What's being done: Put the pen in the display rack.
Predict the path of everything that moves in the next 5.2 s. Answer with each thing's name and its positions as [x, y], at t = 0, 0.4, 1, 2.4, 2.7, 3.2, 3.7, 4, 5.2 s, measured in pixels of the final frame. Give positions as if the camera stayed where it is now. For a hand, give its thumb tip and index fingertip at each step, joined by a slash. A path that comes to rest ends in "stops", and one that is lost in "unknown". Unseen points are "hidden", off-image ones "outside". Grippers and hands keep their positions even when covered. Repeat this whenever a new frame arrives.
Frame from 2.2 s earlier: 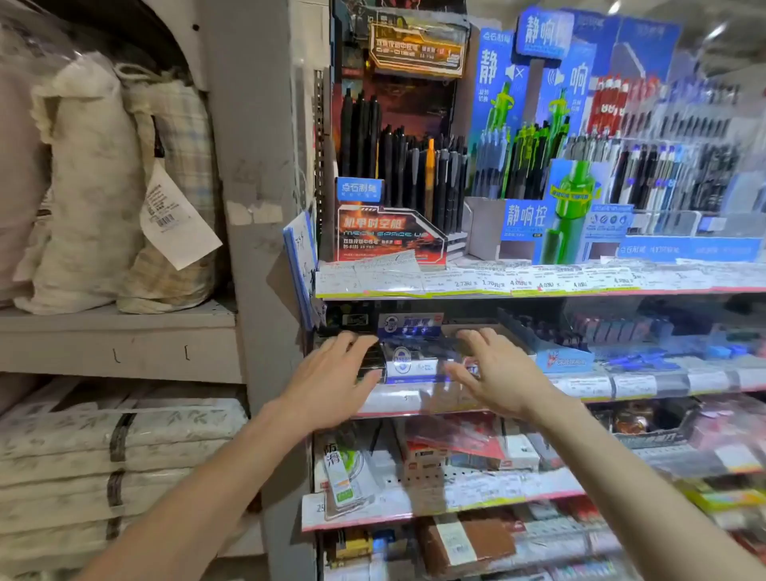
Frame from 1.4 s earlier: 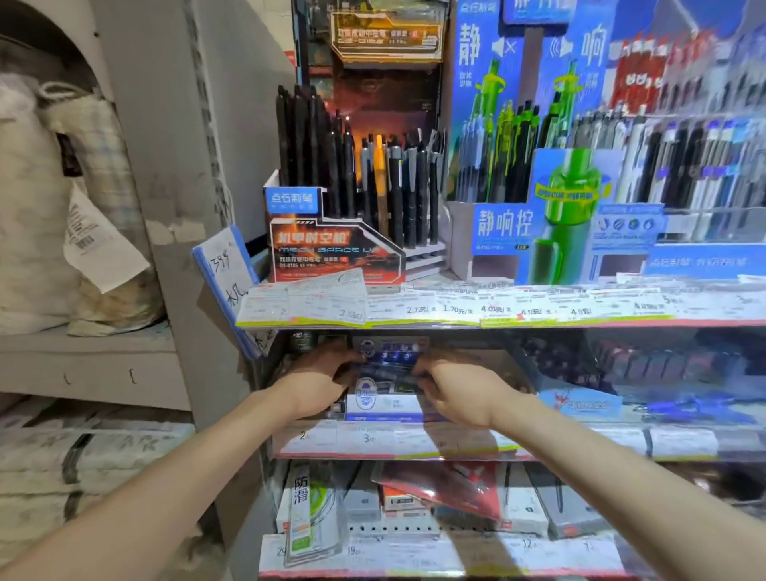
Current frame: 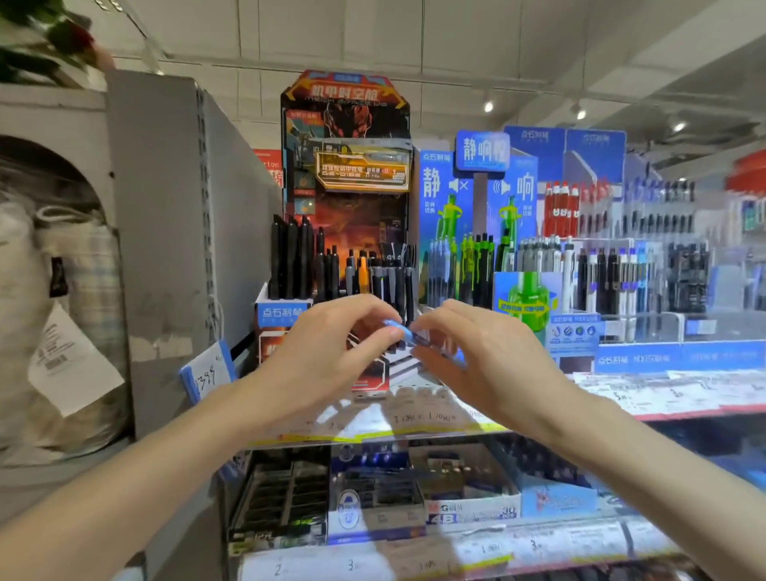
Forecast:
light blue pen: [421, 341] [470, 277] [445, 263] [444, 272] [444, 275] hidden hidden hidden hidden
light blue pen: hidden hidden hidden hidden hidden hidden hidden [370, 492] [388, 478]
left hand: [402, 329]/[404, 326] [397, 344]/[400, 316] [393, 354]/[394, 345] [391, 356]/[391, 344] [392, 357]/[392, 343] [390, 358]/[392, 345] [374, 358]/[379, 334] [341, 400]/[341, 382] [352, 483]/[357, 462]
right hand: [414, 353]/[413, 335] [457, 261]/[463, 255] [440, 232]/[451, 232] [443, 273]/[449, 231] [443, 271]/[441, 230] [448, 287]/[451, 244] [444, 293]/[452, 256] [446, 381]/[450, 363] [432, 485]/[417, 475]

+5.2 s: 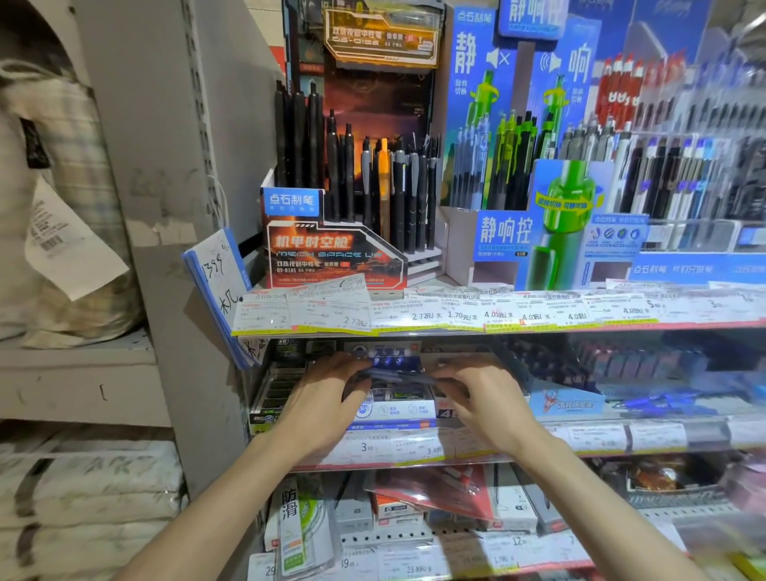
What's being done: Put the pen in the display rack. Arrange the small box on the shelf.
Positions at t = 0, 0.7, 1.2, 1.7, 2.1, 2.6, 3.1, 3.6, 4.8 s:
light blue pen: [401, 376] [428, 375] [457, 244] [531, 148] [505, 145] [497, 153] [498, 157] [495, 162] hidden
left hand: [365, 380]/[371, 362] [386, 373]/[386, 362] [426, 235]/[428, 223] [482, 223]/[468, 199] [475, 220]/[471, 201] [470, 220]/[472, 203] [477, 217]/[478, 184] [477, 218]/[479, 183] [416, 280]/[422, 258]
right hand: [444, 384]/[429, 375] [440, 379]/[424, 362] [437, 252]/[432, 241] [520, 102]/[528, 102] [505, 89]/[515, 90] [483, 122]/[501, 121] [488, 133]/[504, 169] [492, 142]/[495, 181] [499, 249]/[498, 238]

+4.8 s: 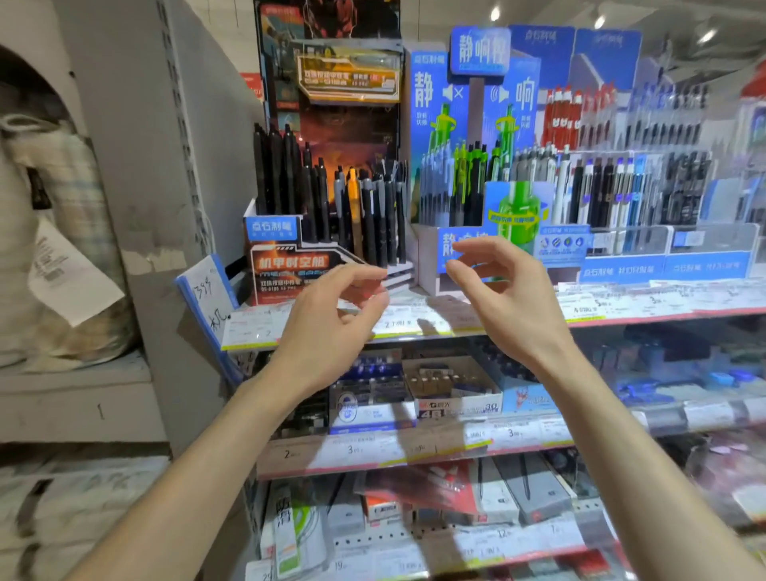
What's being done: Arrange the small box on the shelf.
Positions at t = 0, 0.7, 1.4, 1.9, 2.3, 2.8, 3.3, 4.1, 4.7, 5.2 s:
small black eraser box: hidden hidden [386, 396] [381, 398] [378, 394] [305, 394] [301, 408] [308, 408] [308, 408] hidden
small black eraser box: hidden hidden hidden hidden hidden hidden hidden [352, 388] [343, 383] [305, 398]
left hand: [383, 293]/[388, 273] [302, 450]/[307, 435] [343, 417]/[330, 405] [299, 422]/[286, 416] [296, 416]/[288, 407] [290, 413]/[283, 402] [291, 416]/[288, 399] [292, 417]/[293, 409] stops
right hand: [454, 262]/[453, 252] [413, 457]/[412, 452] [402, 393]/[409, 401] [386, 396]/[384, 398] [385, 395]/[381, 394] [314, 390]/[311, 388] [306, 409]/[305, 412] [366, 388]/[354, 393] [357, 381]/[349, 379] [312, 395]/[306, 400]

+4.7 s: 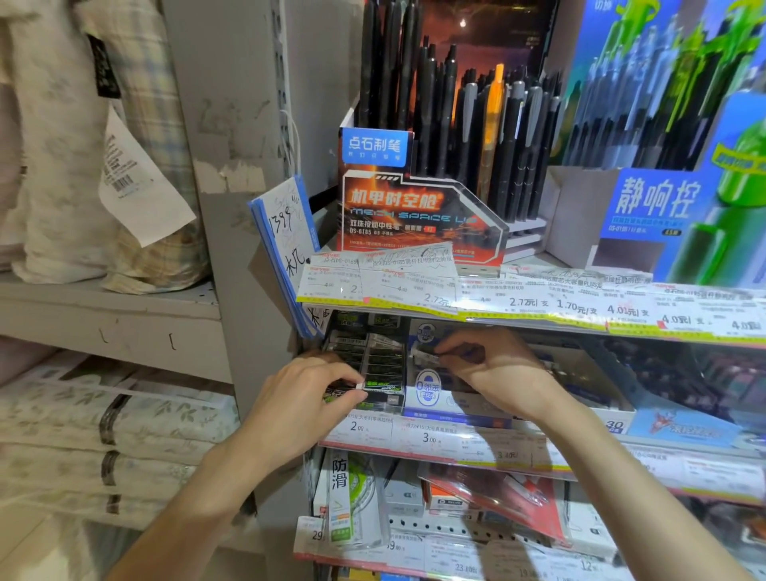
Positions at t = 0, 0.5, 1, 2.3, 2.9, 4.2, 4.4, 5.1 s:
small black eraser box: [426, 357] [380, 366] [382, 370] hidden hidden hidden hidden hidden
small black eraser box: hidden hidden hidden [394, 351] [383, 363] hidden hidden hidden
small black eraser box: hidden hidden hidden hidden hidden [454, 352] [412, 348] [383, 355]
left hand: [365, 386]/[367, 372] [365, 385]/[365, 373] [369, 386]/[368, 368] [379, 387]/[372, 373] stops
right hand: [444, 357]/[434, 354] [389, 364]/[381, 368] [394, 377]/[388, 378] [414, 349]/[402, 346] [396, 365]/[385, 366] [470, 348]/[456, 346] [428, 341]/[417, 341] [392, 359]/[378, 353]

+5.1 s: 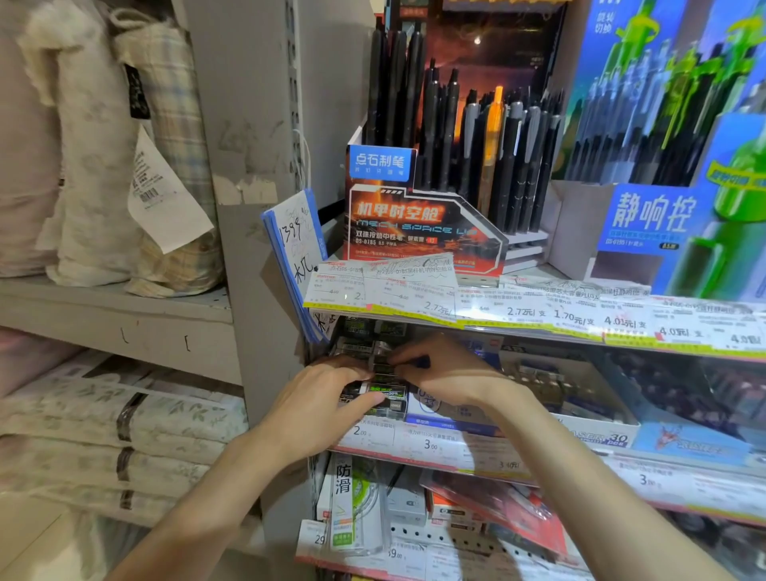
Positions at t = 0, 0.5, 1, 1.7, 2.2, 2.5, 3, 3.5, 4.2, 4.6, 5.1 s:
small blue eraser box: hidden hidden hidden hidden [582, 406] [543, 380] [464, 391] [475, 397] [486, 398] [486, 398] hidden
small blue eraser box: hidden hidden hidden hidden hidden hidden hidden hidden [565, 408] [542, 390] [477, 386]
left hand: [383, 391]/[371, 372] [380, 391]/[372, 370] [380, 395]/[383, 376] [446, 410]/[438, 374] [464, 405]/[438, 376] [455, 405]/[438, 379] [453, 404]/[440, 381] [459, 404]/[459, 385] stops
right hand: [396, 366]/[383, 360] [395, 371]/[389, 366] [445, 384]/[442, 370] [603, 425]/[596, 412] [588, 405]/[573, 400] [543, 381]/[545, 376] [477, 390]/[466, 394] [497, 395]/[476, 392] [563, 406]/[550, 408] [547, 384]/[538, 380] [481, 375]/[473, 381]

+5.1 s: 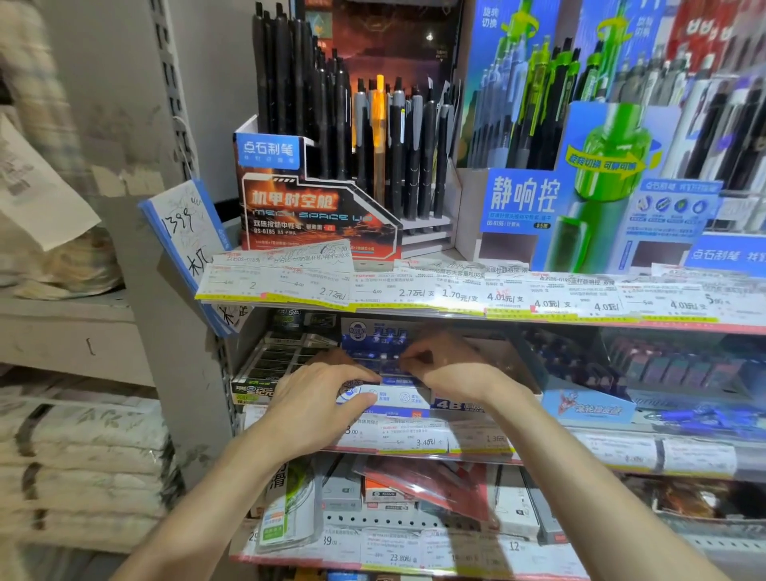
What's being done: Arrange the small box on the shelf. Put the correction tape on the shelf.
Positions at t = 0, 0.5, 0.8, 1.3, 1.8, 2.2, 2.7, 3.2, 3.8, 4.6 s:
small blue eraser box: hidden hidden hidden [460, 354] [419, 346] [396, 365] [395, 370] hidden hidden hidden
left hand: [376, 388]/[379, 370] [377, 385]/[379, 365] [379, 386]/[380, 366] [379, 387]/[379, 368] [380, 387]/[379, 368] [378, 387]/[380, 367] [379, 386]/[378, 366] [372, 393]/[362, 361] [318, 500]/[313, 475] [266, 514]/[258, 507]
right hand: [401, 359]/[395, 365] [408, 368]/[396, 369] [459, 354]/[448, 346] [474, 362]/[456, 366] [437, 342]/[420, 340] [413, 356]/[396, 360] [409, 367]/[399, 368] [428, 368]/[418, 351] [476, 476]/[469, 458] [321, 515]/[316, 518]

